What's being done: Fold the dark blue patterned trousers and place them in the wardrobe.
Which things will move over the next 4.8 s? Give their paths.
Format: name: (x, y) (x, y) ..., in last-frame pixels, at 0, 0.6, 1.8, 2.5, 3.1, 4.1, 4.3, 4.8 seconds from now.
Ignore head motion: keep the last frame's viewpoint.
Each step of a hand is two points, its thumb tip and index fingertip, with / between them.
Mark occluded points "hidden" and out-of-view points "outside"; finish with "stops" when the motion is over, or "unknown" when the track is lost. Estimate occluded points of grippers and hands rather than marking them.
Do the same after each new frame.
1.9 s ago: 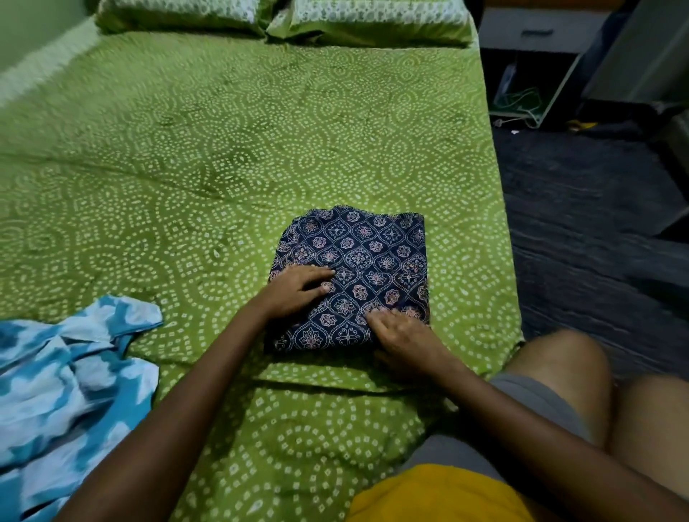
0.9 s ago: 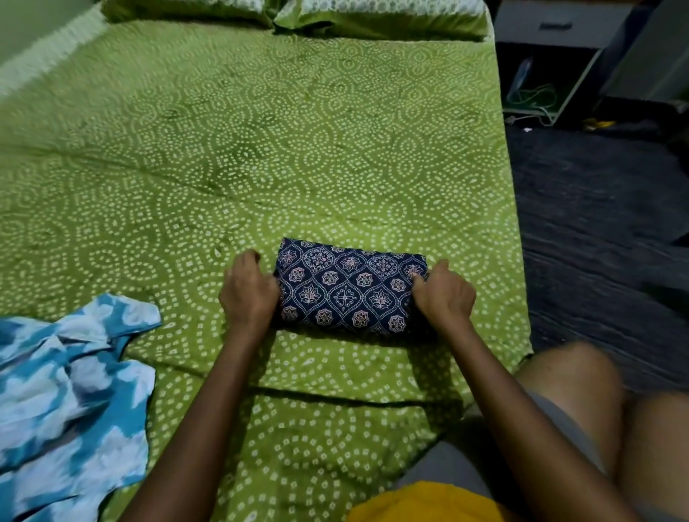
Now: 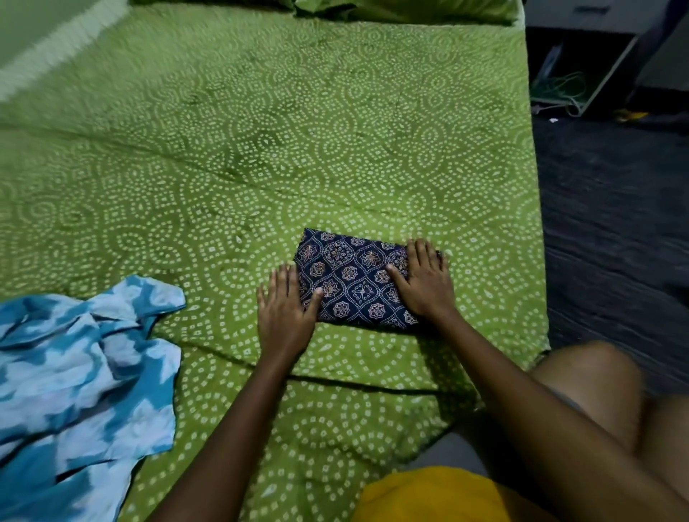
dark blue patterned trousers: (361, 282) (369, 283) outside outside outside outside outside outside
left hand: (319, 290)/(289, 263) (308, 297)/(277, 278) (594, 184)/(559, 185) outside outside outside outside outside
right hand: (389, 265)/(413, 238) (361, 266)/(367, 239) outside outside outside outside outside outside

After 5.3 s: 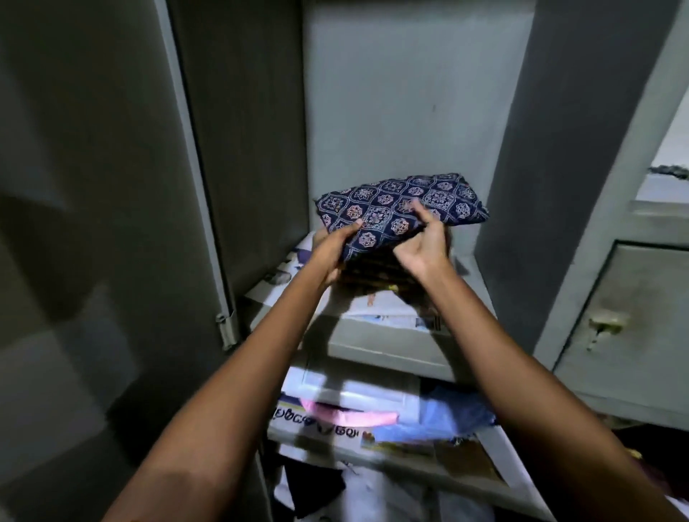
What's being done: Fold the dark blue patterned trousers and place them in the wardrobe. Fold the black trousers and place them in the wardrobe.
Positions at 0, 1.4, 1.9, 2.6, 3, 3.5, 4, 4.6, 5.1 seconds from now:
dark blue patterned trousers: (396, 210) (396, 232) (386, 243) (388, 239) (388, 239) hidden hidden hidden hidden
left hand: (364, 226)/(354, 226) (382, 179)/(380, 173) (394, 233)/(380, 217) (401, 263)/(384, 257) outside unknown
right hand: (403, 195)/(386, 200) (415, 174)/(421, 168) (392, 234)/(404, 223) (423, 287)/(424, 282) outside unknown

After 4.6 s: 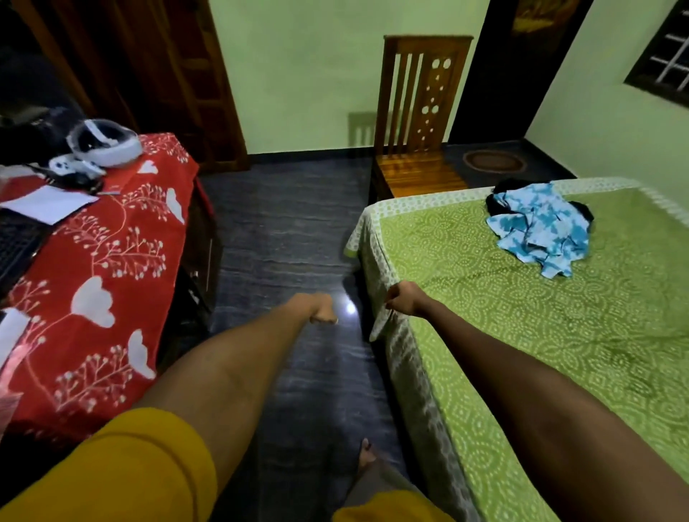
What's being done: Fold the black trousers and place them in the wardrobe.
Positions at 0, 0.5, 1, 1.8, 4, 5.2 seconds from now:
black trousers with pale waistband: (503, 194) (503, 194) (503, 194) (503, 194) (502, 154) (504, 163)
left hand: (336, 320)/(320, 322) (372, 213)/(362, 219) (407, 173)/(400, 174) (471, 183)/(470, 185) (493, 105)/(491, 101) (498, 111)/(500, 128)
right hand: (386, 307)/(390, 309) (408, 228)/(410, 233) (428, 198)/(429, 203) (482, 200)/(480, 202) (523, 95)/(528, 100) (542, 75)/(540, 85)

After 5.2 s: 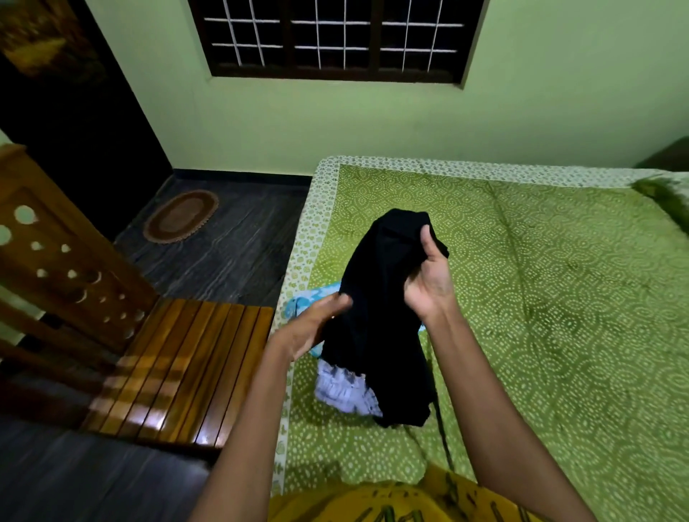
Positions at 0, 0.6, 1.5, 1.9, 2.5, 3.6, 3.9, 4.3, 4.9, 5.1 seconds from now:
black trousers with pale waistband: (382, 312) (363, 332) (357, 339) (347, 338) (344, 341) (390, 365) (389, 367) (383, 374) stops
left hand: (358, 296)/(362, 300) (333, 233)/(360, 237) (346, 235)/(347, 217) (314, 219)/(323, 213) (263, 262)/(269, 235) (325, 301)/(351, 290) (356, 322)/(350, 304) (310, 307)/(334, 308) (337, 311)/(327, 306) (326, 314)/(320, 298)
right hand: (418, 223)/(385, 221) (338, 330)/(343, 293) (403, 314)/(410, 293) (359, 335)/(369, 299) (416, 339)/(416, 324) (490, 345)/(478, 319) (489, 344)/(477, 320) (472, 355)/(495, 359) (462, 340)/(467, 354) (454, 375)/(440, 355)

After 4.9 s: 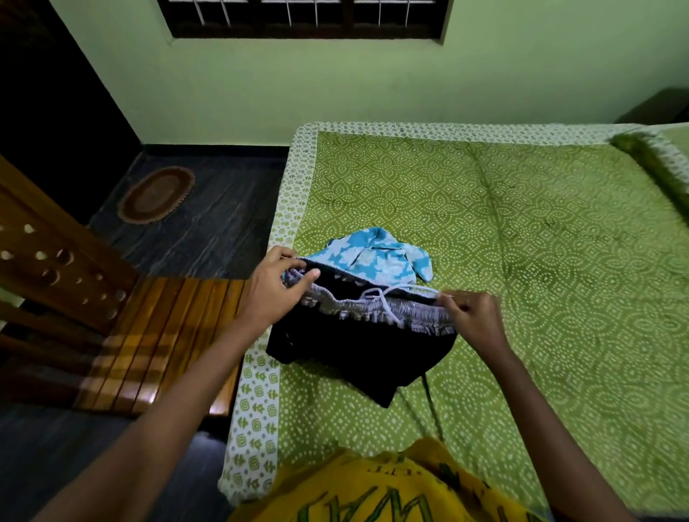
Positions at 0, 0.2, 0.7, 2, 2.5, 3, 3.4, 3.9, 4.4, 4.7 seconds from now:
black trousers with pale waistband: (361, 334) (358, 332) (361, 329) (346, 323) (406, 345) (502, 366) (552, 361) (503, 352) (498, 360) (497, 362)
left hand: (313, 273)/(303, 269) (304, 277)/(297, 261) (321, 284)/(337, 239) (300, 247)/(303, 239) (404, 256)/(408, 250) (546, 329)/(544, 312) (627, 343)/(639, 327) (513, 405)/(514, 401) (418, 402)/(393, 403) (407, 393)/(397, 384)
right hand: (437, 294)/(443, 307) (430, 328)/(417, 310) (418, 290)/(421, 272) (418, 336)/(427, 341) (460, 384)/(466, 374) (597, 425)/(602, 425) (672, 420)/(682, 424) (561, 423)/(554, 425) (467, 410)/(467, 409) (476, 405)/(475, 406)

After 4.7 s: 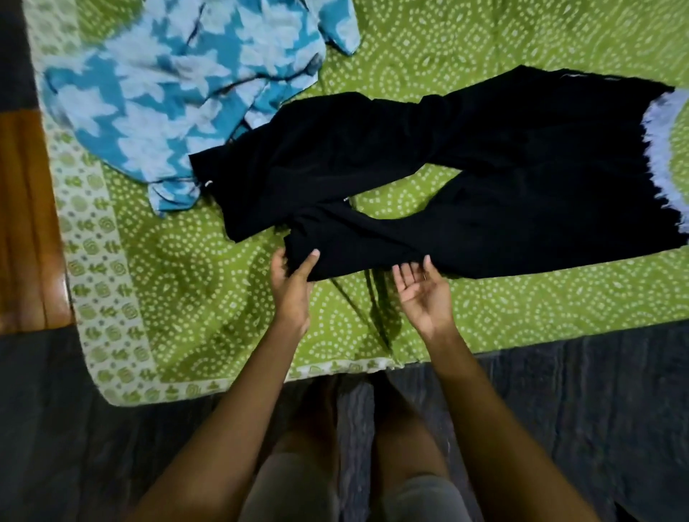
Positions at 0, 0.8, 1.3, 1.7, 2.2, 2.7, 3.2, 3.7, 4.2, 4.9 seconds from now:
black trousers with pale waistband: (458, 183) (455, 207) (394, 212) (383, 215) (430, 207) (433, 219) (413, 220) (389, 214) (385, 219) (432, 247)
left hand: (315, 256)/(300, 246) (287, 292)/(298, 280) (201, 344)/(202, 329) (206, 372)/(197, 370) (231, 279)/(232, 243) (257, 326)/(249, 309) (244, 367)/(236, 359) (172, 280)/(174, 300) (228, 292)/(224, 264) (235, 391)/(224, 384)
right hand: (419, 255)/(416, 260) (297, 264)/(307, 266) (280, 269)/(281, 257) (271, 227)/(277, 218) (350, 283)/(346, 270) (361, 266)/(352, 236) (344, 230)/(342, 224) (373, 253)/(375, 237) (389, 286)/(386, 267) (406, 349)/(408, 345)

